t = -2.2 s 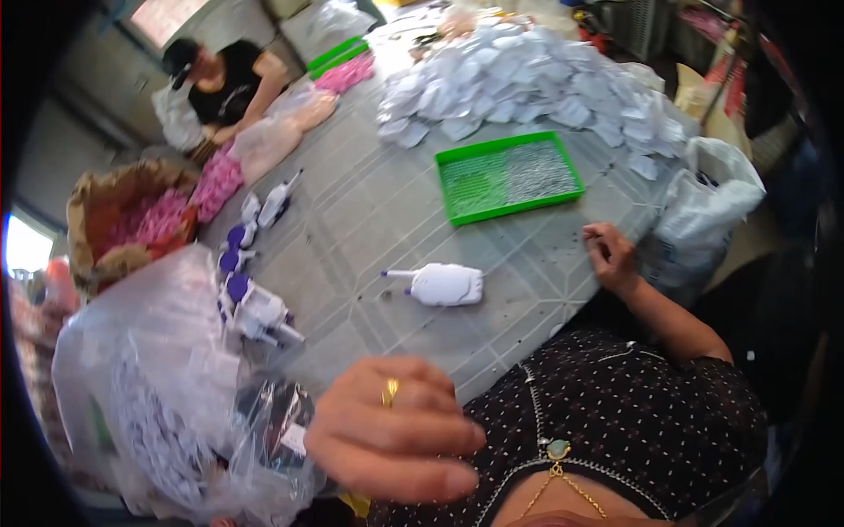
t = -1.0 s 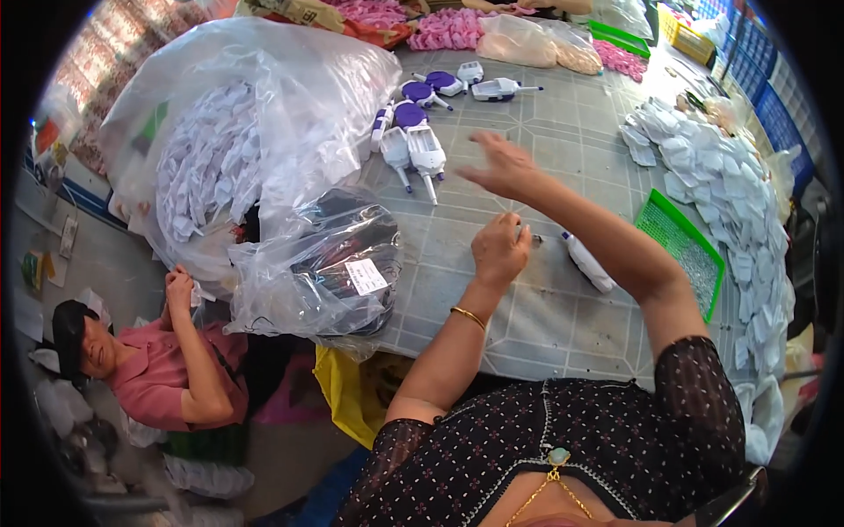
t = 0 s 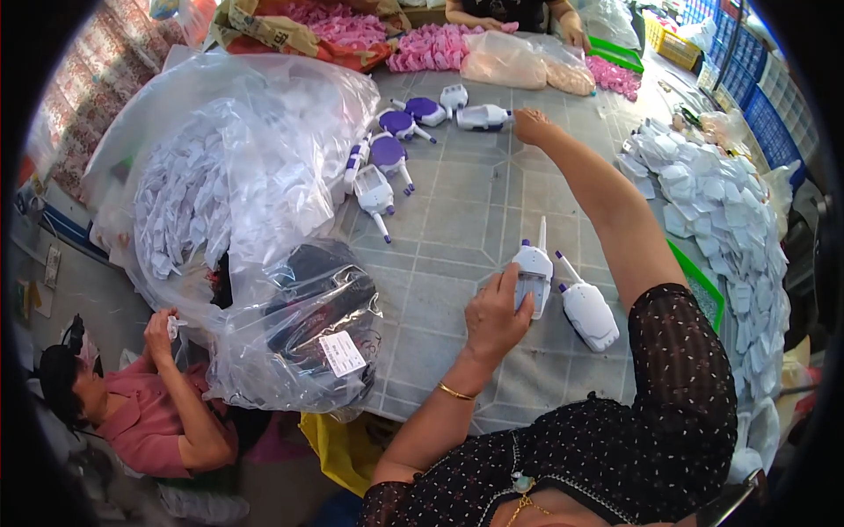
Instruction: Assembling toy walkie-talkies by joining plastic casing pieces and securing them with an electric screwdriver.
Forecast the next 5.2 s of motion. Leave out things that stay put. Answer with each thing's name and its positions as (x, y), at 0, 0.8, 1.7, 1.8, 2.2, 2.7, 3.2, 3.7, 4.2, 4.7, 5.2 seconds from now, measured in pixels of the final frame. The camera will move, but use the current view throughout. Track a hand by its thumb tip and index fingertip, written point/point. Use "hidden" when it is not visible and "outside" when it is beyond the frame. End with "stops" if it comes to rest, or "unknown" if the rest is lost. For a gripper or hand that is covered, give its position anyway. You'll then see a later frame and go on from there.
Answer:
white and purple toy walkie-talkie: (531, 279) (514, 281) (540, 298) stops
white and purple toy walkie-talkie: (483, 117) (565, 223) stops
white and purple toy walkie-talkie: (454, 97) (454, 97) (456, 92) (458, 95) (509, 201) (513, 206) (513, 206) (513, 206) (513, 206) (486, 252) (509, 277)
white and purple toy walkie-talkie: (423, 111) (423, 111) (423, 111) (423, 111) (423, 111) (423, 111) (423, 109) (488, 154) (517, 144) (530, 223) (525, 216)
left hand: (528, 296)/(515, 262) (503, 296)/(501, 263) (519, 307)/(519, 263) (518, 309)/(519, 265) (521, 310)/(522, 268) (523, 315)/(523, 270) (535, 320)/(530, 271) (525, 310)/(526, 269) (523, 309)/(529, 271) (518, 289)/(503, 258) (522, 288)/(508, 290)
right hand: (517, 120)/(512, 114) (589, 188)/(589, 188) (471, 123)/(470, 120) (472, 125)/(470, 123) (534, 161)/(517, 162) (435, 146)/(419, 136) (421, 131)/(412, 111) (505, 136)/(499, 138) (502, 163)/(508, 133) (498, 203)/(507, 181) (422, 146)/(421, 139)

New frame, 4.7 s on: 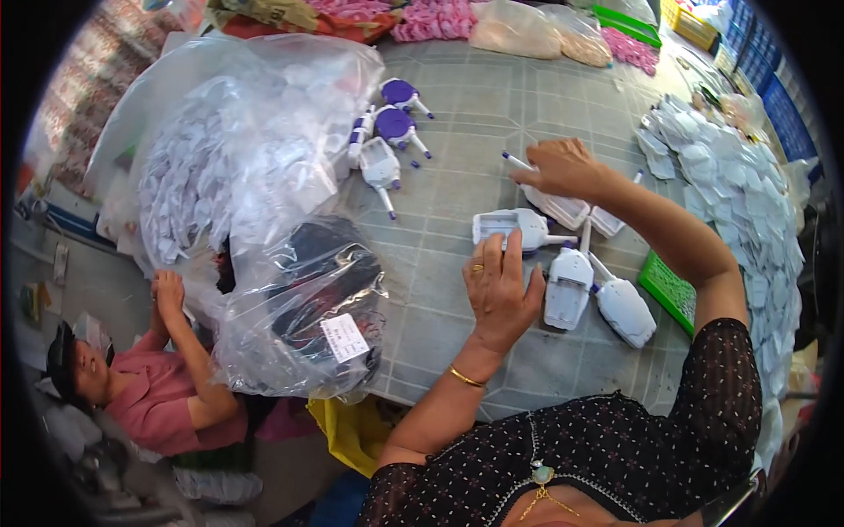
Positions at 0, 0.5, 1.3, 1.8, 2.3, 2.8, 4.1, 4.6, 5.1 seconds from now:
white and purple toy walkie-talkie with closed back: (625, 312) (625, 312) (625, 312) (625, 312) (625, 312) (642, 316) (598, 369) (600, 369) (589, 371)
white and purple toy walkie-talkie: (509, 231) (532, 259) (535, 278) (541, 279) (535, 283) stops
white and purple toy walkie-talkie: (400, 94) (408, 99) (528, 237) (507, 233) stops
orange electric screwdriver: hidden hidden (784, 299) (784, 299) (758, 281) (788, 328) stops
left hand: (541, 273)/(527, 239) (545, 272)/(531, 274) (542, 271)/(527, 245) (556, 287)/(554, 266) (622, 344)/(648, 301) (637, 345)/(665, 305) (600, 351)/(630, 358) (607, 380)/(614, 351) (592, 379)/(619, 356)
right hand: (522, 179)/(533, 155) (443, 115)/(441, 109) (561, 226)/(558, 194) (764, 343)/(802, 302) (768, 294)/(772, 264) (717, 388)/(746, 354) (684, 416)/(680, 406) (642, 379)/(636, 373) (743, 368)/(765, 362)

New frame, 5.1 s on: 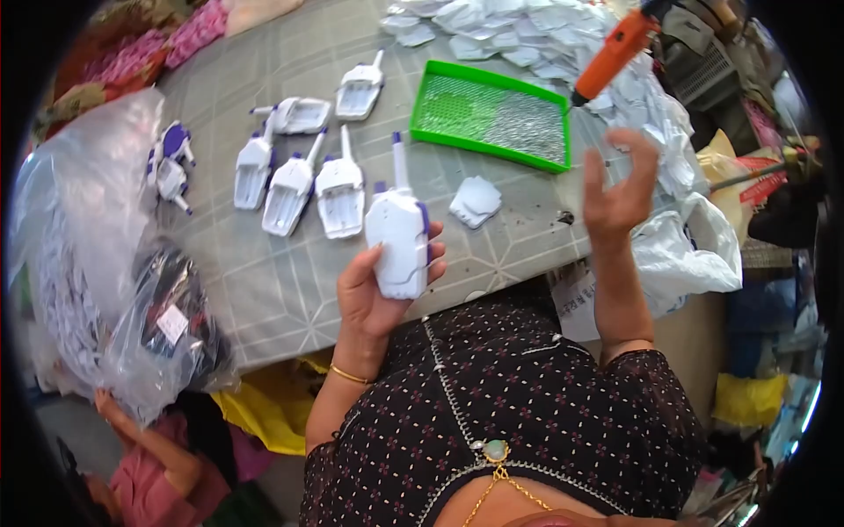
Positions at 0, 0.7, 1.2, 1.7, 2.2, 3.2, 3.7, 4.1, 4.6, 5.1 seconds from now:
white and purple toy walkie-talkie with closed back: (398, 242) (400, 217) (270, 361) hidden hidden hidden hidden hidden hidden hidden
white and purple toy walkie-talkie: (340, 198) (340, 198) (340, 198) (340, 198) (354, 260) (375, 243) (386, 240) (396, 237) (386, 241) (386, 240)
orange electric screwdriver: (615, 55) (589, 73) (571, 105) (577, 78) stops
white plastic battery cover: (475, 202) (475, 202) (475, 202) (475, 202) (475, 202) (396, 269) (411, 258) (426, 233) (411, 272) (413, 268)
left hand: (376, 243)/(413, 210) (356, 202)/(414, 180) (260, 369)/(276, 322) (305, 383)/(290, 379) (308, 246)/(349, 223) (336, 241)/(378, 206) (369, 242)/(374, 209) (358, 238)/(375, 207) (344, 231)/(388, 202) (348, 234)/(383, 199)
right hand: (582, 147)/(607, 124) (561, 67)/(558, 45) (561, 84)/(556, 64) (444, 184)/(438, 156) (398, 306)/(377, 287) (432, 302)/(422, 261) (422, 287)/(422, 232) (440, 251)/(432, 218) (430, 290)/(402, 250) (438, 303)/(417, 241)

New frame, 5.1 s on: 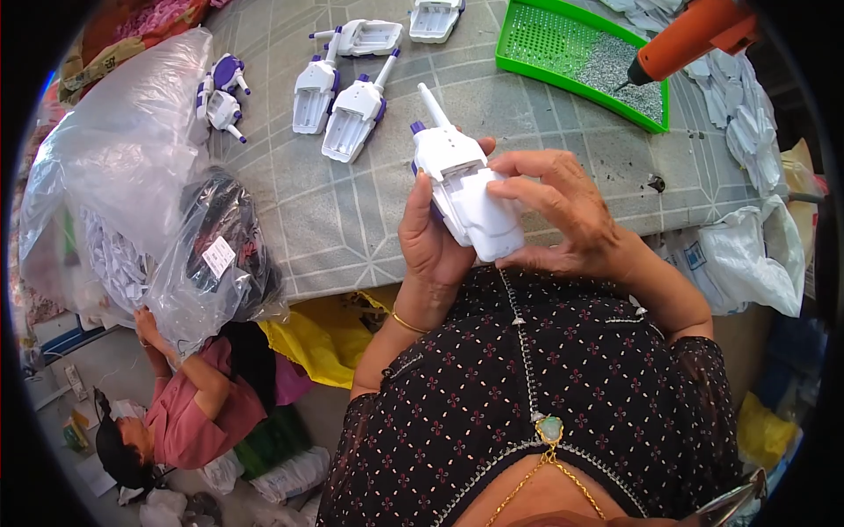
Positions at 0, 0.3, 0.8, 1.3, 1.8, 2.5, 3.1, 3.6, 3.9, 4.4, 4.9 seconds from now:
white and purple toy walkie-talkie: (458, 182) (465, 188) (463, 190) (479, 211) (459, 201) (461, 148) (457, 134) (457, 134) (455, 132) (450, 125) (445, 125)
orange electric screwdriver: (690, 37) (690, 37) (690, 37) (690, 37) (690, 37) outside outside outside outside outside (428, 5)
white plastic battery cover: (487, 216) (479, 215) (479, 216) (492, 237) (472, 227) (470, 166) (468, 154) (467, 154) (466, 151) (463, 140) (458, 134)
left hand: (414, 172)/(455, 135) (422, 177)/(462, 136) (417, 179)/(465, 134) (446, 212)/(496, 160) (466, 222)/(437, 176) (454, 158)/(454, 140) (455, 148)/(450, 124) (451, 147)/(447, 126) (448, 143)/(447, 123) (448, 135)/(446, 119) (442, 125)/(442, 112)
right hand: (511, 259)/(496, 187) (511, 245)/(487, 192) (507, 257)/(490, 182) (517, 266)/(497, 193) (495, 256)/(478, 189) outside outside outside outside outside (551, 20)/(508, 25)

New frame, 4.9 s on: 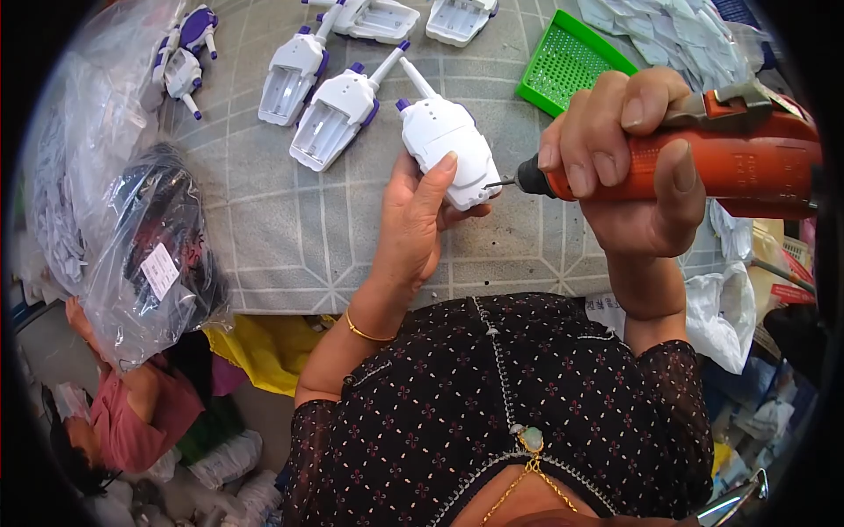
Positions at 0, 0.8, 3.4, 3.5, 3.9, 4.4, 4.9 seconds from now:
orange electric screwdriver: (686, 163) (643, 192) hidden (731, 249) (729, 250) (738, 254) (731, 247)
white plastic battery cover: (462, 166) (459, 166) (432, 173) stops
left hand: (448, 154)/(444, 131) (454, 156)/(440, 130) (478, 215)/(488, 203) (480, 215)/(492, 205) (465, 213)/(486, 212) (461, 214)/(484, 213) (453, 213)/(467, 193)
right hand: (698, 165)/(631, 119) (652, 203)/(598, 143) unknown

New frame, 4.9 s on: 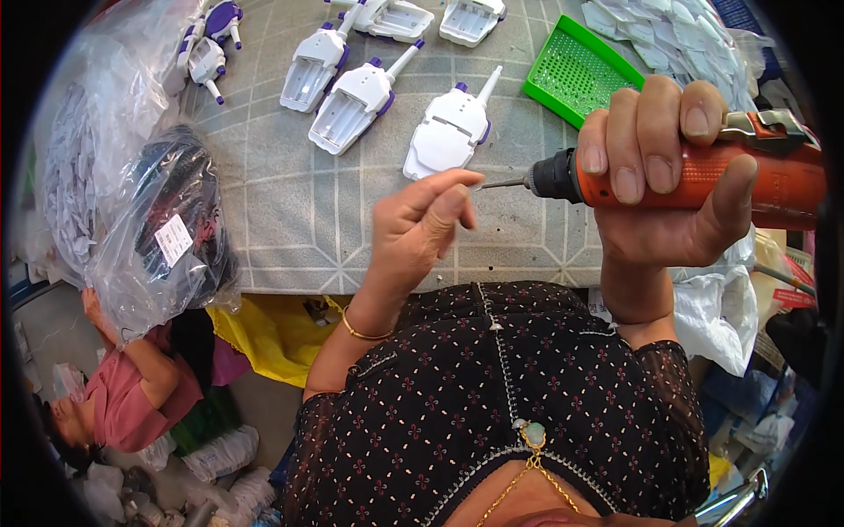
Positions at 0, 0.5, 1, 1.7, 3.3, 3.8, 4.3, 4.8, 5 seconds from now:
white and purple toy walkie-talkie: (447, 134) (447, 134) (447, 140) (445, 140) (450, 137) (451, 136) (452, 138) (467, 132) (469, 139)
orange electric screwdriver: (703, 175) (624, 150) (585, 150) (565, 150) (565, 148) (567, 152) (564, 168) (549, 183) (566, 132)
white plastic battery cover: (440, 149) (440, 149) (441, 155) (440, 155) (447, 152) (449, 152) (452, 154) (457, 148) (464, 152)
left hand: (460, 195)/(474, 178) (461, 204)/(423, 147) (465, 199)/(437, 143) (446, 198)/(440, 147) (445, 191)/(439, 142) (443, 190)/(439, 142) (438, 190)/(439, 142) (438, 190)/(446, 146) (432, 169)/(434, 132)
right hand: (762, 191)/(702, 136) (612, 147)/(568, 110) (534, 163)/(510, 127) (522, 163)/(503, 127) (518, 157)/(499, 124) (525, 161)/(504, 128) (504, 181)/(498, 141) (441, 196)/(461, 161) (518, 123)/(505, 116)

